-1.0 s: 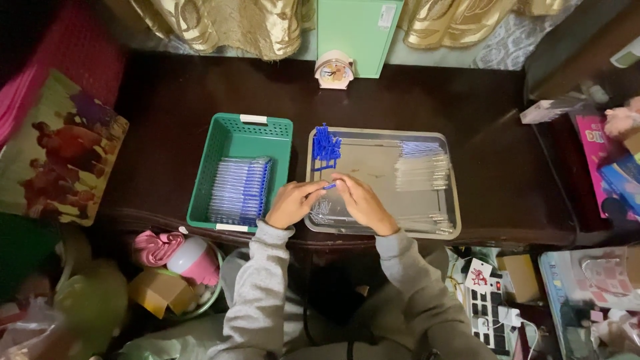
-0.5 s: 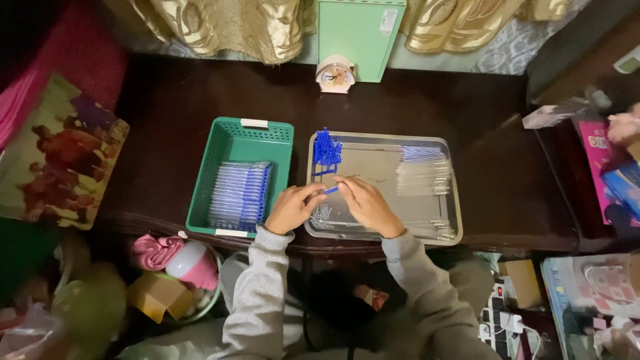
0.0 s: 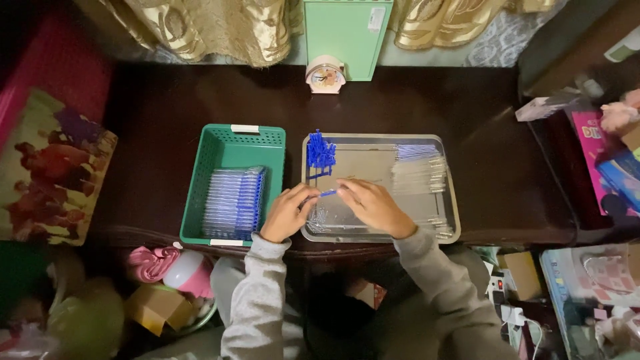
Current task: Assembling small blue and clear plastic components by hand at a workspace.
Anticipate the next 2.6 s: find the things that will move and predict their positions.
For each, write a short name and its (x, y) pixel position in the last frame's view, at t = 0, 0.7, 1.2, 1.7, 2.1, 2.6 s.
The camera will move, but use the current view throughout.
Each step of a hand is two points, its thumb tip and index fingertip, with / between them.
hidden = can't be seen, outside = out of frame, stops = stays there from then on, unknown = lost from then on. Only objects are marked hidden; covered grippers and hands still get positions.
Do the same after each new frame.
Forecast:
clear pen with blue cap: (321, 195) (312, 185) (233, 202) hidden hidden hidden
left hand: (315, 202)/(321, 196) (309, 192)/(315, 185) (224, 208)/(232, 207) (226, 214)/(233, 212) (224, 213)/(233, 210) (224, 214)/(228, 205)
right hand: (340, 190)/(335, 180) (360, 201)/(355, 188) (367, 200)/(361, 190) (374, 195)/(366, 187) (377, 194)/(372, 187) (386, 203)/(382, 196)

